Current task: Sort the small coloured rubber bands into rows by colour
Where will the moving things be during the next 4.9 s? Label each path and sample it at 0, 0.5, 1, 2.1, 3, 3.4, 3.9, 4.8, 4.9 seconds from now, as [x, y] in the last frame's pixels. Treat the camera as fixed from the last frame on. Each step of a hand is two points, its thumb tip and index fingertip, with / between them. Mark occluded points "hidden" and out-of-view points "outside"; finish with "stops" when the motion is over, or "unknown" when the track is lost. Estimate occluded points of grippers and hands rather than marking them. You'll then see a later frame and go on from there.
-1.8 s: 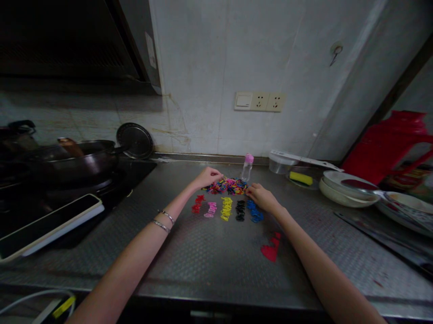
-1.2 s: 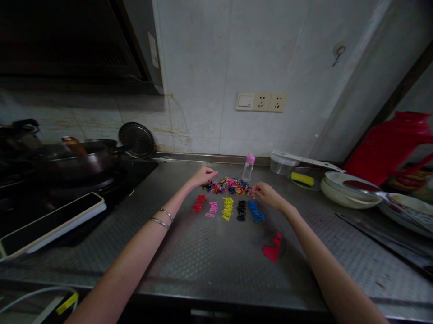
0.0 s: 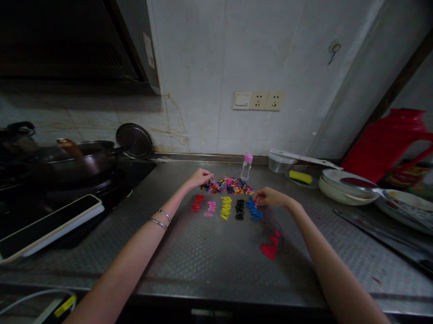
pink rubber band: [254, 197] [257, 201] [255, 189] [240, 192] [222, 187] [204, 186] hidden hidden hidden
pink rubber band: [212, 176] [212, 176] [220, 179] [213, 199] [212, 203] hidden hidden hidden hidden
left hand: [214, 175]/[213, 181] [213, 175]/[213, 179] [221, 180]/[222, 181] [214, 201]/[214, 202] [210, 202]/[214, 204] [201, 176]/[201, 182] [199, 187]/[199, 187] [210, 191]/[209, 191] [209, 191]/[209, 191]
right hand: [259, 205]/[255, 204] [260, 200]/[257, 202] [257, 189]/[254, 190] [240, 194]/[239, 194] [225, 190]/[221, 190] [208, 191]/[204, 191] [225, 186]/[222, 187] [245, 187]/[241, 187] [246, 187]/[242, 188]

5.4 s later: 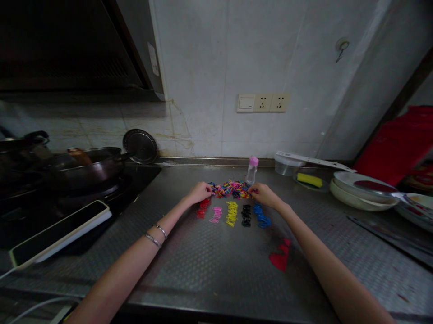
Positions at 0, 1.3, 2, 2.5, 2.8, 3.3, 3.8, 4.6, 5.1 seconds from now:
red rubber band: [249, 192] [223, 194] [212, 196] hidden hidden hidden hidden hidden hidden
black rubber band: hidden hidden hidden hidden hidden hidden [253, 192] [240, 203] [241, 200]
left hand: [212, 193]/[213, 194] [223, 196]/[223, 196] [213, 196]/[213, 199] [205, 192]/[205, 192] [207, 194]/[207, 193] [205, 192]/[207, 192] [229, 198]/[231, 199] stops

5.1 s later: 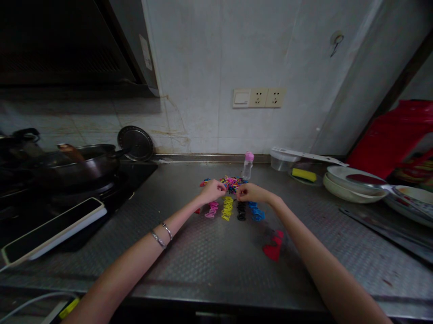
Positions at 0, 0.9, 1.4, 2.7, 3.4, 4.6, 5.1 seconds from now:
yellow rubber band: hidden hidden hidden [249, 188] [253, 189] [247, 189] [231, 194]
left hand: [224, 193]/[227, 194] [235, 192]/[235, 195] [218, 184]/[219, 186] [216, 193]/[215, 193] [215, 187]/[215, 189] [231, 189]/[233, 190] [213, 185]/[213, 186]
right hand: [241, 199]/[239, 201] [258, 192]/[255, 192] [255, 189]/[254, 191] [250, 188]/[249, 189] [255, 192]/[252, 192] [249, 189]/[248, 190] [233, 194]/[232, 196]

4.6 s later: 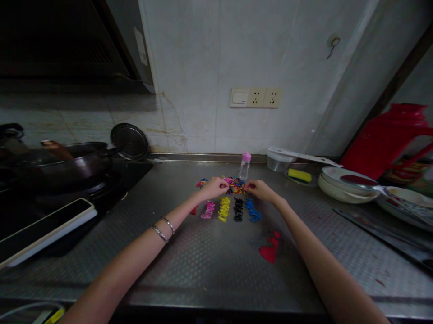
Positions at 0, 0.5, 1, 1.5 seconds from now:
yellow rubber band: [244, 189] [227, 194] hidden hidden
left hand: [228, 189]/[230, 190] [209, 185]/[210, 186] [203, 191]/[205, 192] [215, 188]/[217, 190]
right hand: [246, 189]/[245, 191] [230, 195]/[229, 197] [239, 189]/[238, 191] [252, 190]/[248, 190]

